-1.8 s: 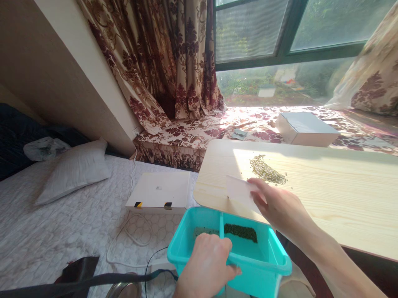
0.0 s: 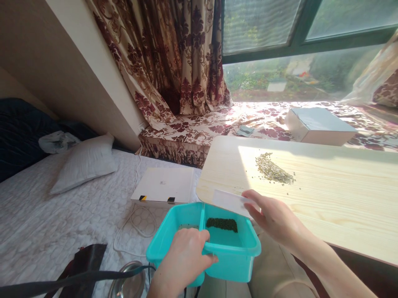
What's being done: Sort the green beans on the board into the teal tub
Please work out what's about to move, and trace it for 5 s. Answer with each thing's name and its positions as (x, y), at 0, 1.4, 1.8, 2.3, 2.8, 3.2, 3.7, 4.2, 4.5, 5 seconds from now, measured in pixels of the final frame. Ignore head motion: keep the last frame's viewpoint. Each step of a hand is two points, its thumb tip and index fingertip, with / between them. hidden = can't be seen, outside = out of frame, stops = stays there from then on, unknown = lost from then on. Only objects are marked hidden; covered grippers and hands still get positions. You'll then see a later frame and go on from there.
teal divided plastic tub: (205, 239) (220, 241) (210, 239) (230, 244) (253, 252) (253, 249) stops
flat white plastic scraper: (232, 203) (243, 188) (243, 209) (264, 181) (238, 199) (309, 178) (303, 186) (281, 185) (271, 184) (263, 183)
left hand: (212, 258)/(205, 251) (228, 264)/(216, 256) (219, 258)/(209, 252) (238, 271)/(224, 260) (262, 287)/(248, 269) (258, 285)/(246, 270) (256, 282)/(245, 267) (259, 283)/(245, 267) (259, 285)/(244, 267) (259, 287)/(246, 269)
right hand: (249, 202)/(241, 200) (257, 189)/(250, 184) (260, 203)/(255, 204) (277, 185)/(275, 183) (255, 200)/(248, 200) (328, 189)/(320, 181) (317, 194)/(307, 189) (295, 197)/(286, 194) (284, 194)/(276, 192) (275, 193)/(269, 192)

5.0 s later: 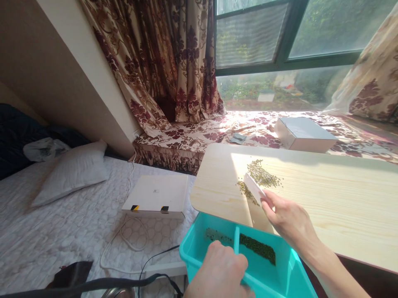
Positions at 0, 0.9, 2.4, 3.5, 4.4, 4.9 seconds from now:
teal divided plastic tub: (244, 255) (241, 254) (244, 257) (228, 258) stops
flat white plastic scraper: (254, 190) (233, 170) (254, 206) (274, 219) (270, 217) (266, 219)
left hand: (253, 297)/(239, 279) (248, 291)/(236, 277) outside/(240, 280) (237, 290)/(223, 276) (236, 288)/(222, 274) (234, 286)/(221, 274)
right hand: (265, 199)/(260, 198) (246, 171)/(241, 170) (273, 218)/(260, 210) (297, 229)/(288, 225) (291, 226)/(282, 223) (288, 224)/(280, 222)

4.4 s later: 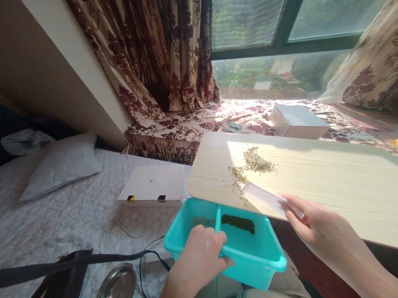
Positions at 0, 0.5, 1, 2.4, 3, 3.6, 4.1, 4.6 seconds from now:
teal divided plastic tub: (224, 238) (222, 237) (218, 236) (212, 235) (203, 233) (206, 234) (219, 239) (221, 239)
flat white plastic scraper: (265, 200) (261, 202) (254, 191) (246, 198) (245, 187) (237, 197) (255, 205) (242, 184)
left hand: (232, 264)/(219, 253) (230, 262)/(218, 253) (225, 259)/(214, 251) (218, 256)/(208, 249) (210, 252)/(202, 245) (213, 256)/(204, 247) (226, 265)/(215, 253) (229, 267)/(217, 254)
right hand: (285, 207)/(277, 205) (282, 205)/(275, 204) (274, 198)/(267, 198) (265, 202)/(259, 201) (259, 190)/(257, 195) (257, 198)/(252, 200) (273, 209)/(269, 212) (261, 188)/(256, 191)

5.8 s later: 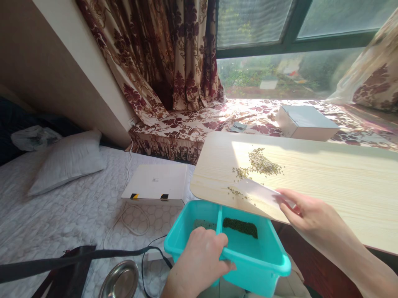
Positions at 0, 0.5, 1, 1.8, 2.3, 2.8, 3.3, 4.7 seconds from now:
teal divided plastic tub: (226, 242) (226, 241) (222, 238) (216, 239) (216, 239) (216, 240) (216, 240) (210, 238)
flat white plastic scraper: (260, 194) (257, 198) (258, 204) (257, 205) (254, 205) (258, 209) (250, 205) (245, 206)
left hand: (234, 270)/(221, 256) (233, 269)/(220, 256) (230, 265)/(218, 253) (224, 262)/(212, 252) (224, 261)/(213, 252) (224, 263)/(213, 252) (224, 261)/(212, 252) (219, 259)/(207, 253)
right hand: (279, 198)/(271, 197) (277, 203)/(270, 203) (277, 206)/(270, 206) (275, 207)/(271, 211) (273, 209)/(268, 212) (276, 210)/(272, 214) (270, 206)/(264, 208) (263, 207)/(258, 206)

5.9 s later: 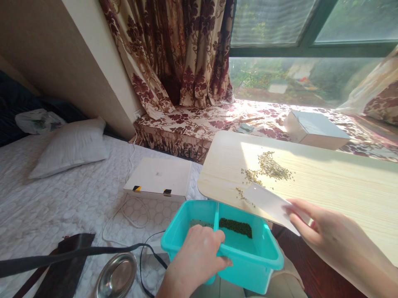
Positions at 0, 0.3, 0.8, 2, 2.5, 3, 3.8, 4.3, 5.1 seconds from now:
flat white plastic scraper: (269, 204) (265, 204) (260, 204) (259, 211) (261, 208) (260, 204) (259, 197) (259, 200) (260, 203)
right hand: (288, 210)/(284, 212) (283, 210)/(278, 209) (279, 207)/(274, 209) (279, 216)/(273, 213) (278, 214)/(272, 214) unknown

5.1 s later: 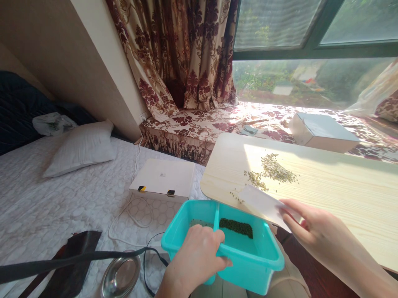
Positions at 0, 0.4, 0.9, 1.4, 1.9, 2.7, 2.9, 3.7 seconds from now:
teal divided plastic tub: (222, 241) (222, 239) (220, 238) (219, 239) (218, 239) (214, 236) (213, 237) (220, 243)
flat white plastic scraper: (263, 204) (261, 204) (262, 206) (259, 207) (258, 199) (252, 197) (244, 199) (269, 208)
left hand: (230, 263)/(218, 253) (230, 262)/(218, 252) (228, 260)/(215, 252) (228, 260)/(215, 252) (226, 260)/(214, 252) (223, 257)/(211, 250) (219, 257)/(209, 251) (229, 268)/(216, 257)
right hand: (282, 209)/(277, 209) (278, 209)/(273, 208) (282, 213)/(276, 211) (277, 209)/(271, 210) (276, 205)/(273, 208) (267, 201)/(264, 204) (260, 203)/(256, 205) (289, 216)/(285, 216)

